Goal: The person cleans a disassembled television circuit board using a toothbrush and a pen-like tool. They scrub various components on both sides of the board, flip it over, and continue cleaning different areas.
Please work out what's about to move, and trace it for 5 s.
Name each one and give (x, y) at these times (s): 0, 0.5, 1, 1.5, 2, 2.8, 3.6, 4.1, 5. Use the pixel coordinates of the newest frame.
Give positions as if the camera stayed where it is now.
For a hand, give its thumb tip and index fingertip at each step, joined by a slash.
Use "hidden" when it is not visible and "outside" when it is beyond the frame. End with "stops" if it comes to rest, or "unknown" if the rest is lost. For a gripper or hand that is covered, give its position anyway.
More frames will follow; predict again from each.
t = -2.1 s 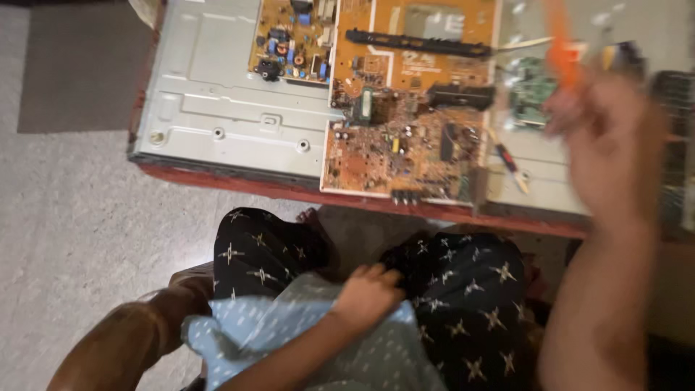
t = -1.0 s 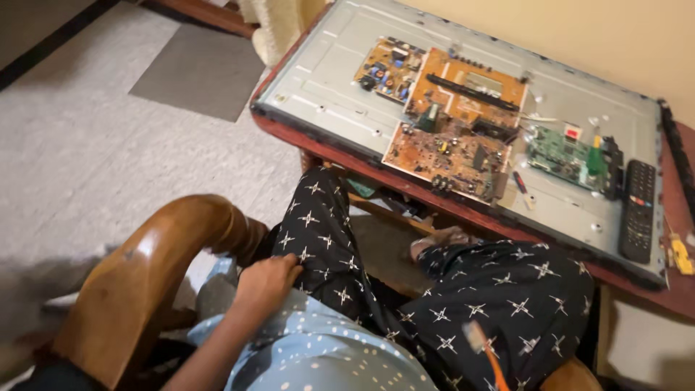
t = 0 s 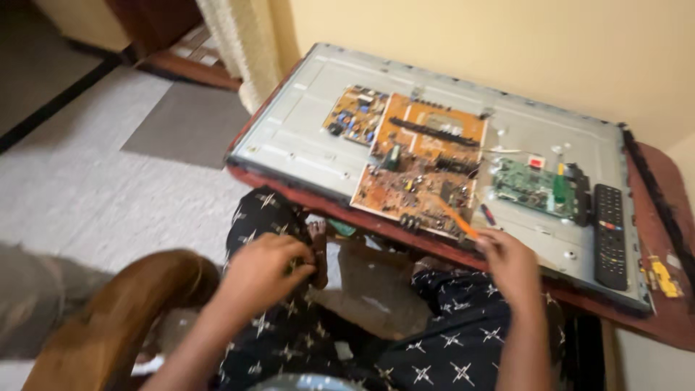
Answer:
orange toothbrush: (465, 226) (418, 201) (470, 185) (434, 183) (424, 181) (423, 181) (452, 192) (455, 199) (476, 187)
left hand: (311, 269)/(304, 261) (381, 234)/(381, 228) (409, 158)/(409, 134) (396, 170)/(411, 145) (393, 170)/(408, 147) (389, 169)/(407, 146) stops
right hand: (479, 239)/(480, 231) (437, 207)/(428, 201) (495, 189)/(483, 183) (442, 197)/(441, 190) (430, 196)/(428, 186) (434, 198)/(429, 188) (462, 201)/(456, 192) (465, 209)/(459, 202) (484, 192)/(486, 186)

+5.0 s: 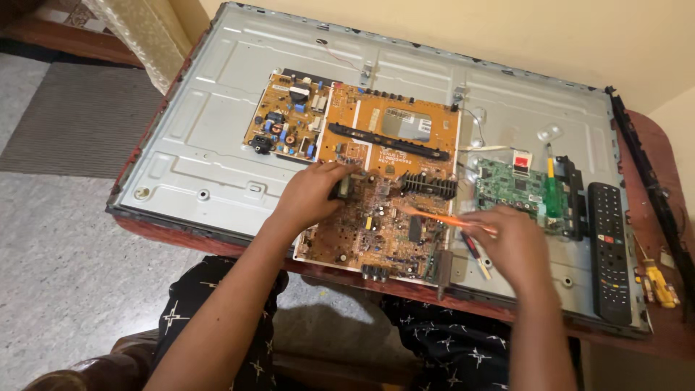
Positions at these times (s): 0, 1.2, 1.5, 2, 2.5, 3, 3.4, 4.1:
orange toothbrush: (451, 220) (454, 220) (451, 215) (519, 225) (508, 181) (489, 153) (507, 132) (402, 157)
short black plastic strip: (389, 142) (389, 142) (389, 142) (389, 142) (389, 142) (391, 152) (425, 92) (278, 180)
left hand: (335, 205)/(355, 168) (335, 204)/(356, 168) (336, 205)/(356, 167) (334, 205)/(355, 168) (339, 203)/(353, 167) (368, 149)/(380, 140) (374, 119)/(375, 103) (284, 184)/(271, 174)
right hand: (461, 229)/(462, 217) (467, 228)/(464, 217) (464, 225)/(461, 215) (537, 243)/(541, 229) (514, 196)/(517, 178) (495, 174)/(502, 151) (504, 162)/(515, 132) (416, 178)/(412, 156)

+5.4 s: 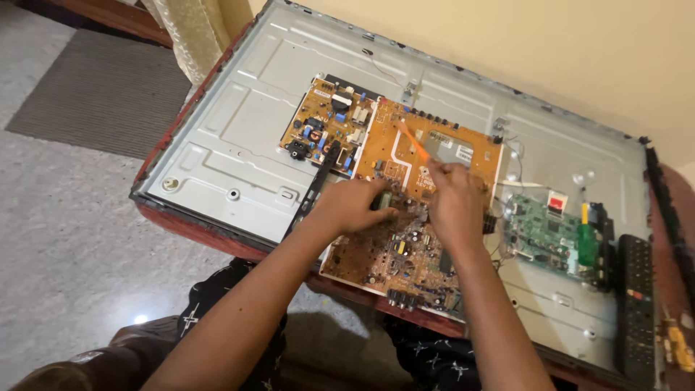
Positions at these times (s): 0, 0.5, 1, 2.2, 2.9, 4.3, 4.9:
orange toothbrush: (426, 156) (461, 154) (516, 181) (524, 210) (500, 200) (533, 246) (496, 242)
right hand: (442, 181)/(429, 153) (469, 177)/(467, 179) (527, 210)/(525, 183) (538, 219)/(538, 210) (520, 208)/(516, 201) (554, 256)/(544, 246) (526, 246)/(515, 239)

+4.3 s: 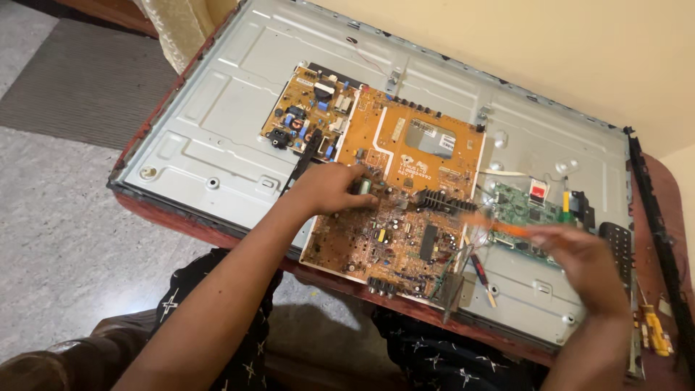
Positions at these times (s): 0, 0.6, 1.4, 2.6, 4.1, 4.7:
orange toothbrush: (515, 230) (479, 228) (492, 228) (473, 227) (463, 230) (408, 224)
right hand: (535, 240)/(525, 231) (508, 231)/(498, 225) (520, 239)/(512, 227) (494, 236)/(493, 229) (483, 237)/(481, 230) (429, 252)/(421, 217)

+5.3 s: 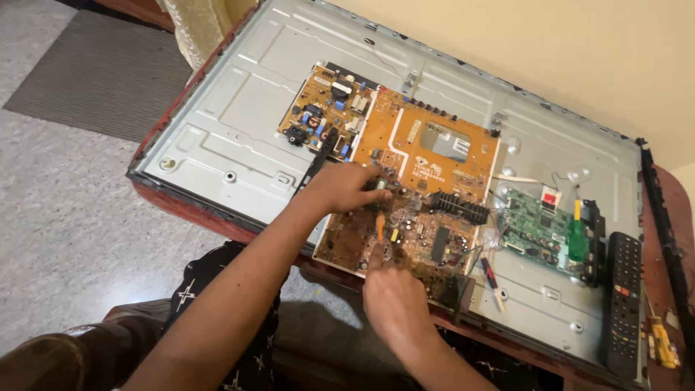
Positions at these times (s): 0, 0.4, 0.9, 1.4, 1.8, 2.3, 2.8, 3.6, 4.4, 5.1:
orange toothbrush: (380, 235) (394, 224) (397, 221) (438, 244) (460, 262) (441, 272) (449, 243) (465, 252) (493, 224) (512, 202)
right hand: (387, 279)/(387, 242) (399, 272)/(403, 236) (413, 262)/(409, 227) (451, 263)/(444, 235) (472, 287)/(462, 261) (457, 294)/(448, 254) (469, 246)/(466, 239) (487, 251)/(478, 245) (517, 232)/(501, 228) (504, 209)/(496, 217)

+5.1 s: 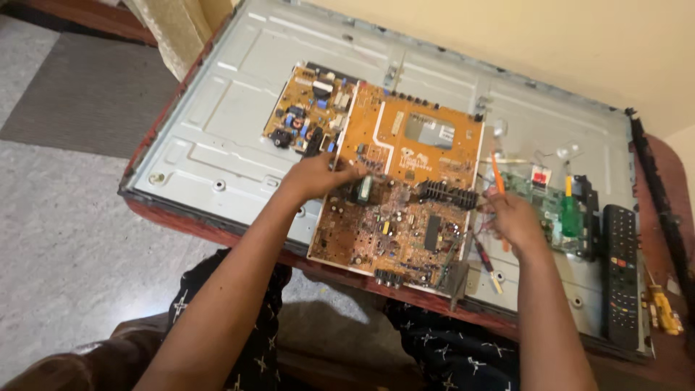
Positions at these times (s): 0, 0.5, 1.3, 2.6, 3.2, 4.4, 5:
orange toothbrush: (500, 185) (484, 201) (622, 172) (488, 190) (477, 204) (481, 188) (516, 191)
large orange and green circuit board: (400, 187) (396, 189) (474, 124) (392, 186) (396, 194) (401, 183) (402, 186)
left hand: (364, 175)/(339, 168) (367, 181)/(341, 168) (377, 160)/(334, 77) (308, 166)/(331, 140) (314, 183)/(327, 146) (335, 173)/(330, 153) (338, 174)/(330, 149)
right hand: (492, 192)/(485, 201) (479, 183)/(471, 196) (563, 177)/(599, 162) (477, 212)/(473, 198) (475, 224)/(471, 218) (468, 206)/(471, 196) (515, 209)/(518, 198)

